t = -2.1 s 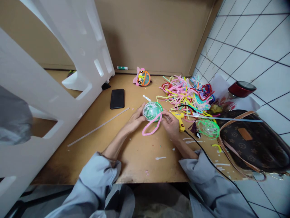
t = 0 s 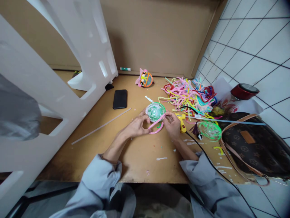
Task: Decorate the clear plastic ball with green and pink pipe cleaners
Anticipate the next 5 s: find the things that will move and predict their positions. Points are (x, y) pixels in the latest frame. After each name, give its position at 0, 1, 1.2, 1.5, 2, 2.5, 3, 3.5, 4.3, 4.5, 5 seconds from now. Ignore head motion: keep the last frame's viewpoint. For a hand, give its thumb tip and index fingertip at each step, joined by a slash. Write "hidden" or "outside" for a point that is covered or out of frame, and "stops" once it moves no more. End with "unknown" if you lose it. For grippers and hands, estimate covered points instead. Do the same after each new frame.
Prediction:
pink pipe cleaner loop: (156, 125) (155, 120) (154, 121) (154, 121) (153, 121) (156, 118) (156, 118) (156, 118) (156, 121) stops
left hand: (152, 131)/(148, 125) (149, 117)/(145, 115) (148, 117)/(144, 115) (146, 118)/(143, 115) (146, 118)/(143, 115) (149, 116)/(146, 116) stops
right hand: (162, 117)/(164, 115) (163, 118)/(165, 115) (163, 120)/(163, 116) (165, 122)/(162, 118) (165, 123)/(168, 113) (161, 119)/(169, 112) (161, 119)/(168, 112) (162, 119)/(169, 112) (163, 119)/(168, 114) (162, 120)/(167, 114) (160, 121)/(166, 117)

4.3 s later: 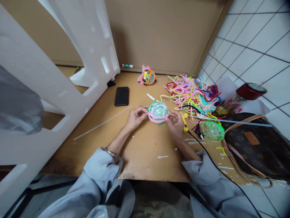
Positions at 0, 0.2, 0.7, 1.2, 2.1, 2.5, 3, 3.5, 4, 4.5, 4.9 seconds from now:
clear plastic ball with green trim: (158, 111) (158, 111) (158, 111) (158, 112) (158, 112) (158, 111) (156, 112) (155, 113) (150, 113) (155, 113) (157, 113)
pink pipe cleaner loop: (158, 119) (157, 120) (157, 120) (157, 120) (157, 120) (157, 119) (155, 119) (153, 120) (148, 121) (153, 120) (155, 120)
left hand: (150, 114)/(148, 115) (149, 115)/(147, 114) (149, 115)/(148, 116) (149, 115)/(148, 109) (150, 113)/(151, 108) (150, 113)/(147, 113) (148, 113)/(146, 114) (148, 114)/(144, 115) (143, 114)/(139, 114) (146, 114)/(143, 115) (148, 115)/(146, 115)
right hand: (165, 118)/(170, 113) (164, 118)/(170, 113) (162, 119)/(168, 116) (162, 120)/(168, 116) (161, 120)/(169, 115) (162, 119)/(170, 115) (161, 121)/(168, 116) (161, 123)/(164, 117) (156, 129)/(156, 122) (160, 123)/(163, 119) (162, 121)/(165, 118)

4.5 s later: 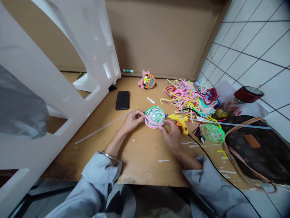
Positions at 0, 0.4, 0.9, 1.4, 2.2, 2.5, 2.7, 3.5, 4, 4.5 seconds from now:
pink pipe cleaner loop: (153, 124) (155, 124) (154, 122) (154, 120) (154, 115) (154, 114) (154, 114) (155, 116) (156, 119) (156, 123)
right hand: (160, 127)/(163, 122) (162, 124)/(165, 121) (160, 126)/(163, 122) (158, 127)/(163, 120) (161, 125)/(162, 118) (161, 126)/(159, 121) (161, 126)/(159, 122) (161, 126)/(160, 123) (166, 124)/(169, 119) (165, 122)/(170, 119)

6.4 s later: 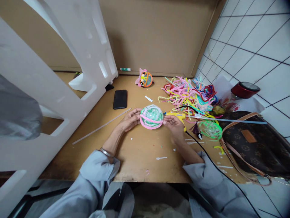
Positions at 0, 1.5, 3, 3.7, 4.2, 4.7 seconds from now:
right hand: (162, 121)/(166, 118) (161, 123)/(165, 118) (157, 126)/(161, 117) (159, 125)/(160, 124) (158, 125)/(161, 127) (158, 124)/(160, 128)

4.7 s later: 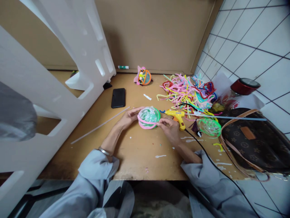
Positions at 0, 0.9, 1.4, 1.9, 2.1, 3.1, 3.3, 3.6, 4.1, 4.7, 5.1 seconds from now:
pink pipe cleaner loop: (147, 124) (147, 124) (148, 125) (147, 124) (147, 124) (146, 125) (144, 124) (142, 126) (141, 129) (145, 127) (145, 128)
left hand: (143, 117)/(145, 109) (143, 116)/(145, 108) (143, 117)/(146, 109) (143, 116)/(145, 108) (143, 116)/(145, 108) (144, 115)/(147, 109) (138, 117)/(146, 109) (137, 111)/(147, 109) (143, 119)/(147, 109) (150, 127)/(147, 109) (150, 126)/(147, 109)
right hand: (157, 123)/(159, 127) (157, 123)/(162, 129) (155, 124)/(159, 126) (156, 123)/(160, 128) (157, 122)/(160, 128) (152, 126)/(160, 125) stops

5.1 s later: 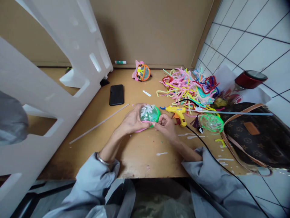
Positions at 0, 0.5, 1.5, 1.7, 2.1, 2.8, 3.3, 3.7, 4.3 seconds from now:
left hand: (150, 123)/(146, 106) (150, 123)/(145, 107) (150, 124)/(147, 106) (150, 124)/(147, 106) (150, 124)/(146, 106) (150, 124)/(147, 106) (145, 124)/(146, 104) (144, 124)/(146, 104) (145, 120)/(147, 104)
right hand: (152, 122)/(160, 122) (157, 120)/(159, 124) (152, 124)/(160, 123) (152, 123)/(159, 122) (151, 123)/(158, 122) (151, 123)/(160, 122) (154, 121)/(159, 121) (153, 122)/(160, 120) (158, 117)/(163, 116)

